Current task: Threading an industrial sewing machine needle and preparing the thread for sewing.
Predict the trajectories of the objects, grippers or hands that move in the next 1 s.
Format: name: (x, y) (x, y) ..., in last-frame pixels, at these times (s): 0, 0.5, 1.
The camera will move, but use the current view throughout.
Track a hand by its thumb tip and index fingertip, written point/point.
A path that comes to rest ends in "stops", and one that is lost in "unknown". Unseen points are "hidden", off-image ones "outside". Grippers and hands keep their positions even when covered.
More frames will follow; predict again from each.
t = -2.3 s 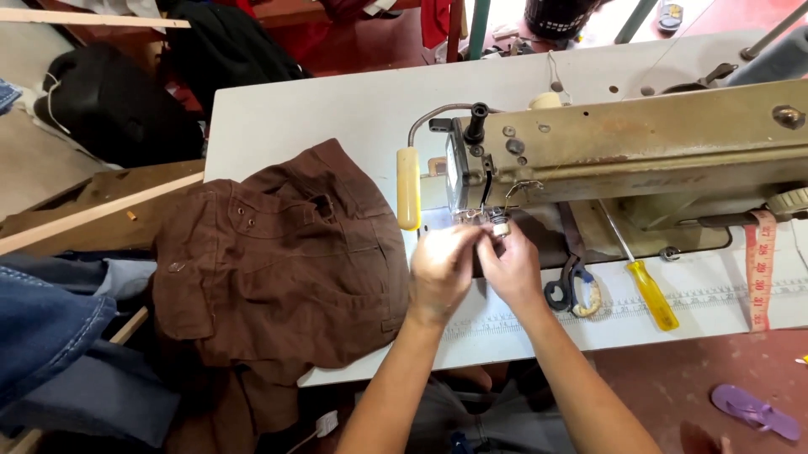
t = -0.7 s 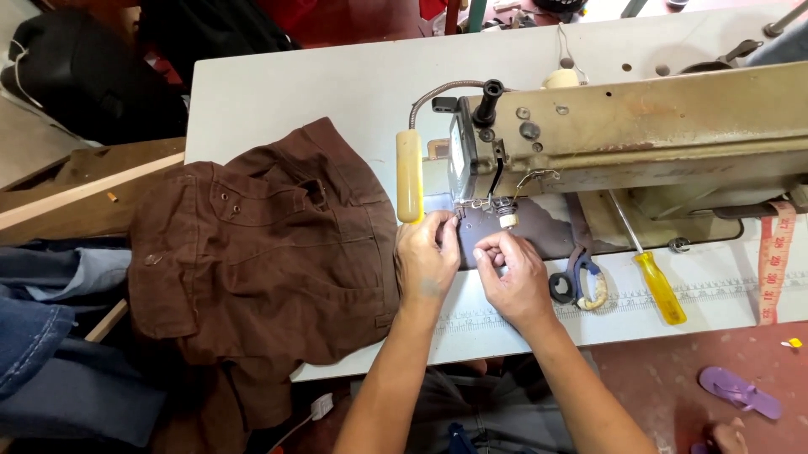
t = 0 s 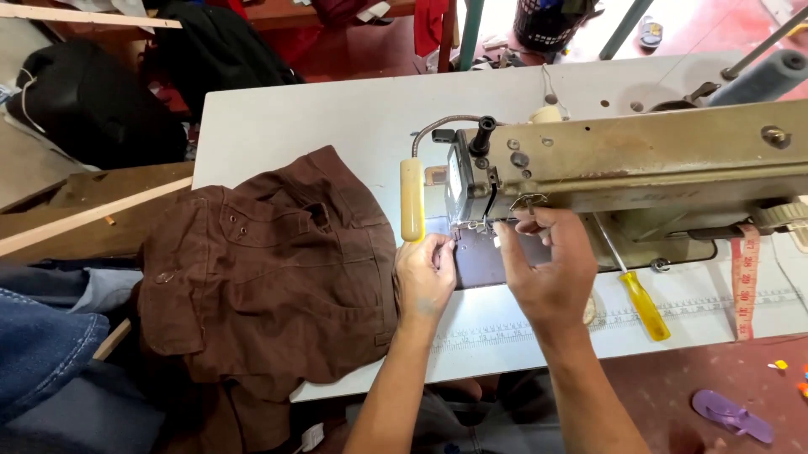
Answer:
right hand: (507, 226)/(522, 216) (500, 260)/(503, 264) (475, 271)/(477, 279)

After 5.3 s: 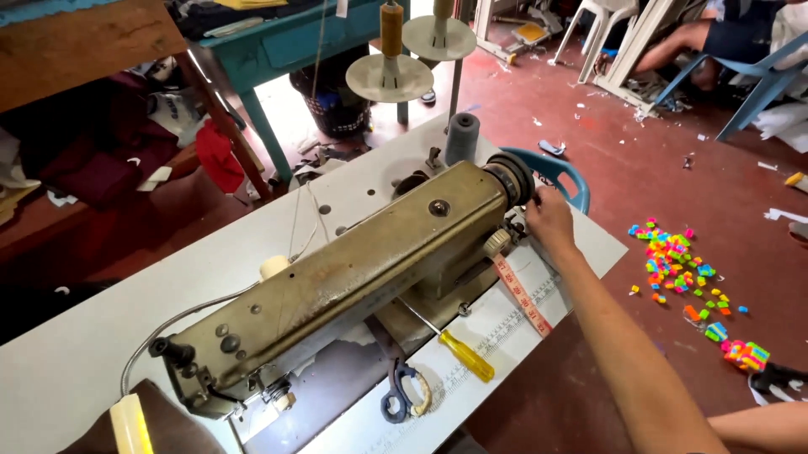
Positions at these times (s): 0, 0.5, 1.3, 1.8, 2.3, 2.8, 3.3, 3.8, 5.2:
small metal bobbin: hidden hidden (443, 342) (396, 401) (377, 425) (362, 437) (360, 440) (360, 450) (538, 290)
right hand: (525, 200)/(528, 205) (515, 212)/(523, 207) (439, 345)/(436, 332) (403, 403)/(396, 390) (384, 426)/(377, 404) (375, 436)/(364, 417) (374, 441)/(359, 425) outside/(350, 432) (538, 292)/(538, 281)

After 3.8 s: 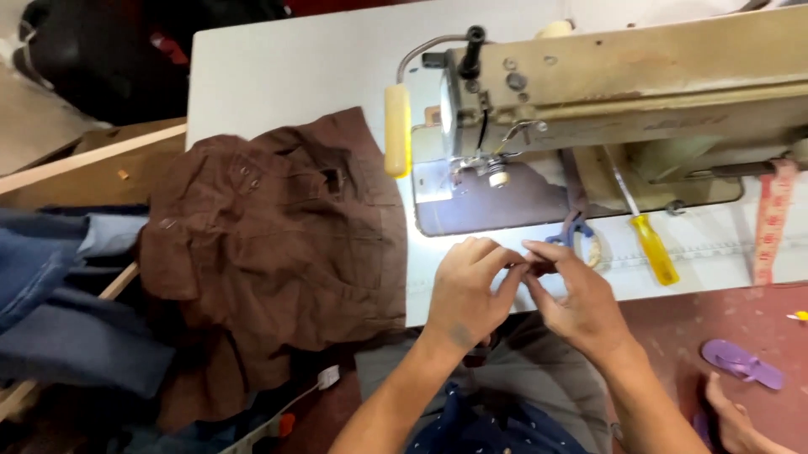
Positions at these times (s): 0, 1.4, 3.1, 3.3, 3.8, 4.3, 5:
small metal bobbin: (530, 264) outside outside (705, 268) (541, 269) (503, 254) (503, 261)
left hand: (522, 264)/(521, 264) (488, 258)/(488, 258) (488, 266)/(476, 237) (548, 256)/(515, 267) (549, 275)/(557, 251) (515, 269)/(509, 236) (517, 279)/(506, 247)
right hand: (526, 278)/(525, 246) outside outside (719, 271)/(706, 257) (532, 279)/(520, 265) (550, 268)/(540, 265) (522, 268)/(518, 266)

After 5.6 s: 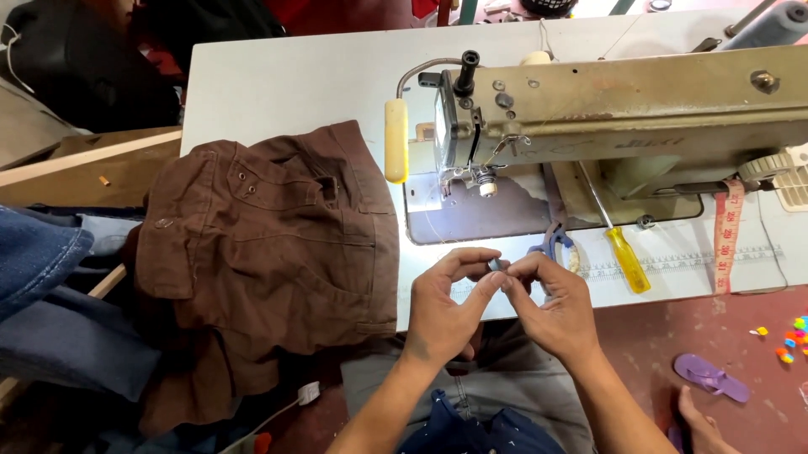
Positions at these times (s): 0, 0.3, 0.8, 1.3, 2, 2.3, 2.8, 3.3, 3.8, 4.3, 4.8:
small metal bobbin: (496, 265) (499, 271) (490, 272) (496, 275) (505, 272) (504, 273) (503, 276) (503, 273) (508, 266) (520, 264) (477, 287)
thin tan sewing thread: (433, 227) (432, 225) (430, 229) (430, 229) (442, 211) (431, 223) (431, 225) hidden hidden hidden hidden
left hand: (502, 276)/(498, 253) (495, 269)/(501, 257) (486, 259)/(496, 266) (495, 282)/(496, 287) (456, 236)/(455, 242) (496, 262)/(490, 270) (497, 266)/(492, 271) (506, 279)/(502, 263) (508, 269)/(509, 264) (511, 281)/(513, 278) (465, 287)/(473, 294)
right hand: (501, 270)/(504, 283) (503, 267)/(505, 280) (488, 280)/(491, 269) (504, 284)/(506, 276) (509, 276)/(511, 272) (505, 277)/(510, 268) (500, 279)/(502, 271) (509, 277)/(512, 275) (516, 273)/(514, 269) (526, 266)/(529, 264) (487, 281)/(497, 285)

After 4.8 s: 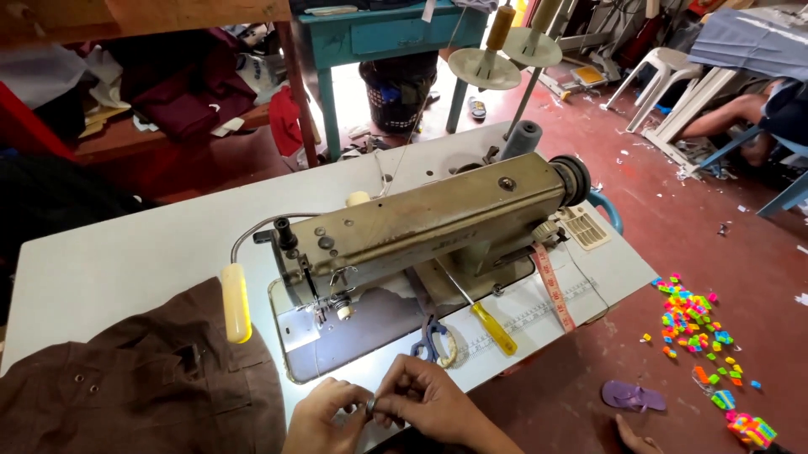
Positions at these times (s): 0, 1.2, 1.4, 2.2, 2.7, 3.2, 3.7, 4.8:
small metal bobbin: (370, 407) (390, 425) (397, 413) (388, 395) (378, 413) (390, 387) (383, 398) (371, 371)
left hand: (363, 409)/(370, 415) (385, 401)/(380, 403) (382, 415)/(382, 415) (375, 421)/(379, 421) (361, 401)/(360, 406) (369, 404)/(370, 415) (356, 387)/(357, 393) (359, 390)/(360, 388)
right hand: (373, 400)/(383, 400) (397, 424)/(397, 422) (403, 405)/(400, 399) (391, 397)/(397, 383) (382, 417)/(381, 415) (391, 388)/(396, 379) (390, 405)/(383, 394) (375, 374)/(383, 366)

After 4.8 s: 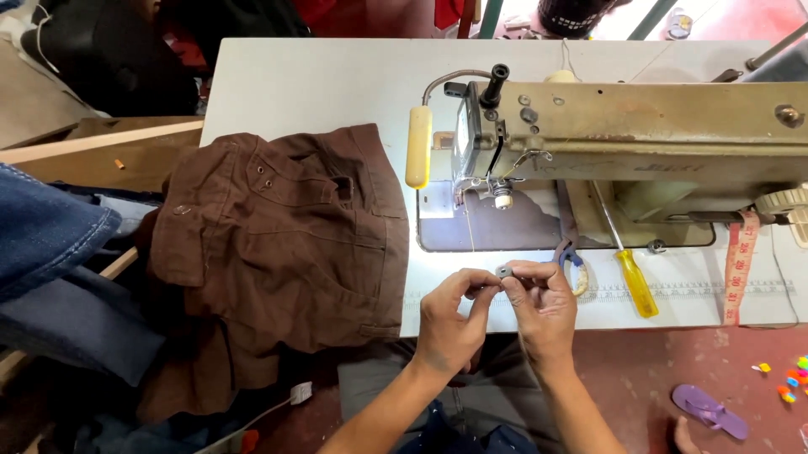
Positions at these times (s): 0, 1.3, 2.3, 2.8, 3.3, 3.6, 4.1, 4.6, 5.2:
small metal bobbin: (504, 272) outside outside outside outside outside outside stops
thin tan sewing thread: (468, 227) (479, 232) (480, 236) hidden hidden hidden (486, 236) (484, 223) (491, 230)
left hand: (494, 285)/(498, 284) (525, 280)/(523, 284) (541, 282)/(537, 287) unknown
right hand: (508, 277)/(518, 273) outside (796, 193)/(794, 188) (785, 187)/(792, 183) (785, 192)/(788, 185) (801, 192)/(792, 184) (794, 215)/outside outside (769, 332)/(769, 331)

